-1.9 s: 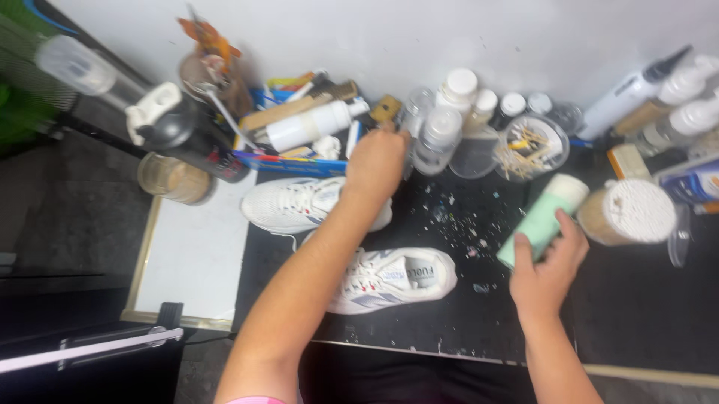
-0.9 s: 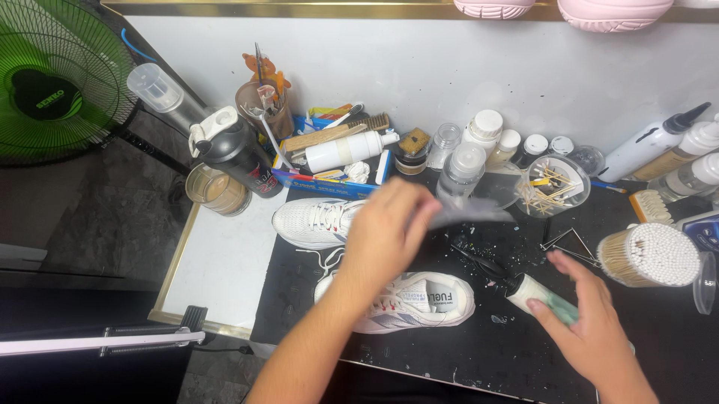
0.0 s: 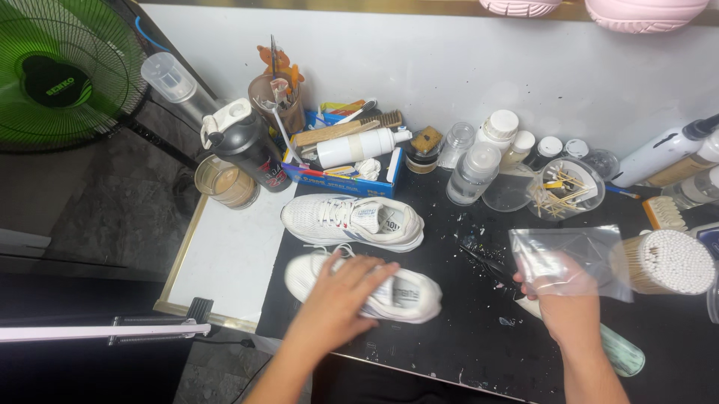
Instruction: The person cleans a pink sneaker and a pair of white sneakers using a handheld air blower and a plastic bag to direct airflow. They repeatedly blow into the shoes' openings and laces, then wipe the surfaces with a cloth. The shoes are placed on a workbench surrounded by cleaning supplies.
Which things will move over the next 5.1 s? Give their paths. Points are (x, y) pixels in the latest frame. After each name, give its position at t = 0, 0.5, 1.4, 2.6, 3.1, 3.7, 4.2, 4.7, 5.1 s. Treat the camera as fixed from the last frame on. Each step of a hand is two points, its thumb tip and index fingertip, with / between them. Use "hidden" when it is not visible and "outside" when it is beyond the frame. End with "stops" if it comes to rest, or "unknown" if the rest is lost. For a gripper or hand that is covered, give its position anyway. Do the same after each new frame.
mint green hand air pump: (595, 337) (595, 337) (595, 337) (595, 337) (595, 337) (584, 372) (512, 368) (488, 362) (498, 351)
clear inflatable plastic bag: (567, 263) (497, 316) (477, 310) (494, 347) (500, 322) (495, 265) (552, 283) (530, 271) (493, 263)
white sneaker with loose laces: (365, 287) (338, 277) stops
left hand: (373, 328)/(394, 265) (445, 305)/(427, 251) (476, 295)/(473, 264) (468, 292)/(455, 273) (454, 282)/(459, 268) (432, 239)/(426, 220) (481, 259)/(495, 248) (479, 281)/(481, 271) (471, 294)/(461, 283)
right hand: (529, 268)/(526, 260) (477, 313)/(473, 299) (493, 286)/(485, 284) (489, 298)/(490, 291) (525, 282)/(523, 254) (580, 401)/(568, 381) (481, 320)/(459, 316) (489, 323)/(472, 311) (503, 326)/(515, 328)

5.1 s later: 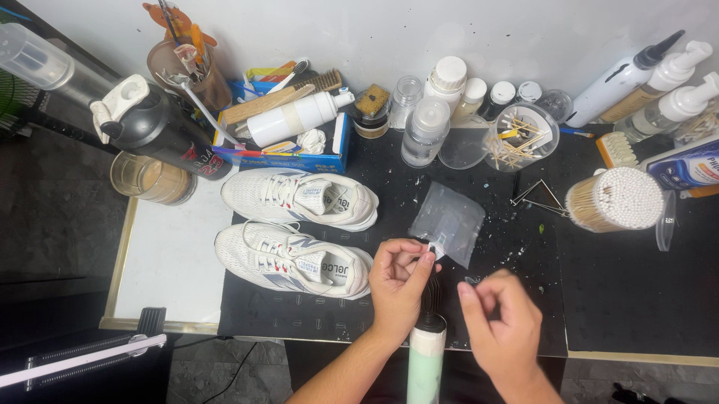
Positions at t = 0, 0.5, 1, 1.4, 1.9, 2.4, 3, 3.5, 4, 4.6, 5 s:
mint green hand air pump: (426, 357) (425, 355) (425, 351) (427, 354) (433, 357) (453, 358) (512, 339) (507, 341) (490, 332) (479, 327) (474, 322)
clear inflatable plastic bag: (447, 222) (432, 208) (424, 220) (438, 232) (466, 234) (454, 243) (569, 241) (631, 226) (640, 234) (662, 221) (644, 209)
left hand: (429, 258)/(417, 249) (426, 262)/(413, 254) (424, 275)/(407, 259) (422, 279)/(400, 257) (431, 276)/(415, 249) (434, 276)/(405, 240) (474, 366)/(445, 294) (436, 346)/(446, 295) (438, 353)/(444, 306) (439, 352)/(443, 304) (437, 350)/(441, 300)
right hand: (463, 285)/(475, 285) (444, 253)/(446, 245) (438, 276)/(442, 268) (438, 285)/(441, 276) (459, 256)/(452, 251) (447, 273)/(443, 272) (525, 231)/(513, 263) (569, 229)/(557, 270) (579, 229)/(572, 266) (601, 215)/(587, 257) (593, 208)/(581, 248)

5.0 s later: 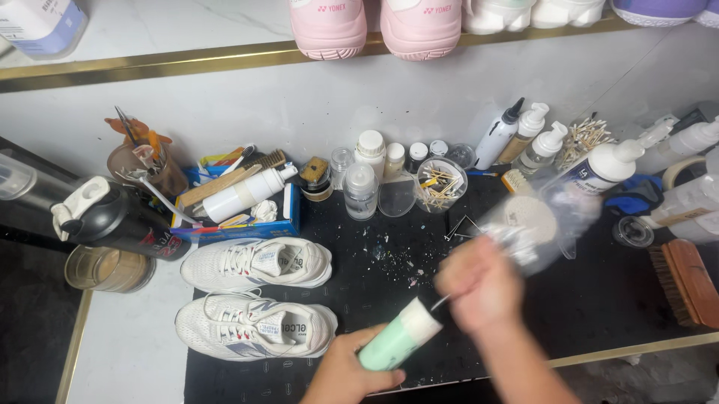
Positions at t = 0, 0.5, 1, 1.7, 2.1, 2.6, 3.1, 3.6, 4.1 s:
mint green hand air pump: (401, 334) (404, 328) (403, 331) (404, 320) (408, 319) (400, 325) (399, 331) (401, 322) (415, 341)
clear inflatable plastic bag: (530, 222) (500, 230) (499, 230) (490, 229) (460, 221) (453, 227) (466, 228) (470, 236) (500, 240)
left hand: (400, 381)/(398, 333) (405, 373)/(401, 328) (408, 375)/(404, 325) (406, 355)/(389, 290) (425, 338)/(407, 282) (421, 339)/(405, 283) (424, 345)/(399, 289) (423, 343)/(400, 288) (436, 355)/(413, 316)
right hand: (497, 227)/(496, 262) (468, 244)/(468, 275) (463, 250)/(462, 279) (461, 246)/(446, 262) (448, 259)/(442, 219) (467, 228)/(451, 207) (451, 245)/(446, 267) (440, 264)/(426, 270) (505, 244)/(487, 226)

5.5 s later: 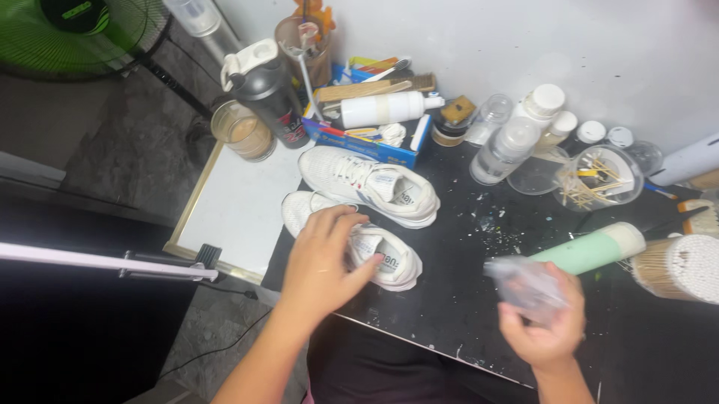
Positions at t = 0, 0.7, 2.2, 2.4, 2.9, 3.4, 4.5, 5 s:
clear inflatable plastic bag: (528, 286) (458, 250) (481, 248) (481, 252) (443, 270) (437, 264) hidden hidden
white sneaker with loose laces: (359, 241) (370, 243) (365, 250) (366, 249) (367, 248) (355, 244) (413, 273) (422, 265)
small white cloth: hidden (395, 260) hidden hidden (363, 305) (456, 325) stops
left hand: (372, 257)/(360, 224) (384, 239)/(370, 229) (413, 283)/(410, 261) (400, 275)/(402, 264) (370, 280)/(376, 280) (401, 265)/(385, 245) (439, 284)/(430, 275) (400, 306)/(397, 240)
right hand: (509, 303)/(557, 273) (458, 290)/(476, 248) (492, 276)/(506, 226) (492, 281)/(518, 227) (442, 289)/(456, 247) (434, 289)/(447, 248) (438, 289)/(441, 264) (456, 273)/(459, 241)

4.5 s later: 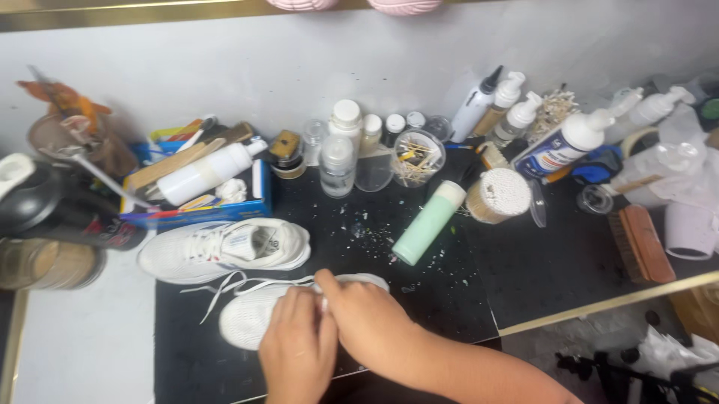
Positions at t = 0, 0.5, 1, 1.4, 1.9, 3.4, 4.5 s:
white sneaker with loose laces: (301, 311) (309, 299) (302, 294) (307, 295) (247, 309) (164, 352) (193, 363)
white sneaker: (225, 249) (225, 249) (225, 249) (225, 249) (225, 249) (340, 214) (197, 297)
left hand: (331, 308)/(321, 303) (306, 347)/(275, 286) (312, 324)/(275, 278) (315, 322)/(279, 276) (229, 344)/(211, 289) (237, 316)/(239, 288) (171, 304)/(176, 282)
right hand: (335, 311)/(328, 287) (345, 287)/(338, 256) (324, 288)/(308, 265) (323, 292)/(308, 269) (322, 276)/(307, 253) (402, 227)/(388, 211) (298, 218)/(290, 214)

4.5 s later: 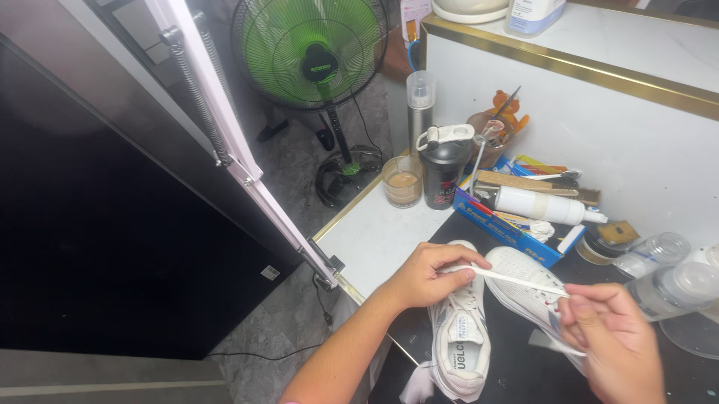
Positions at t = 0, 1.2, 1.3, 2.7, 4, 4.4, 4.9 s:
white sneaker with loose laces: (458, 323) (476, 310) (478, 310) (477, 310) (477, 310) (474, 308) (486, 313)
left hand: (473, 277)/(486, 268) (522, 329)/(521, 322) (521, 330)/(521, 322) (518, 319)/(513, 305) (520, 332)/(520, 306) (514, 330)/(519, 309) (502, 311)/(497, 293)
right hand: (580, 305)/(573, 295) (591, 314)/(580, 302) (574, 317)/(561, 306) (521, 332)/(520, 307) (527, 326)/(522, 313) (513, 329)/(515, 319) (513, 324)/(508, 307)

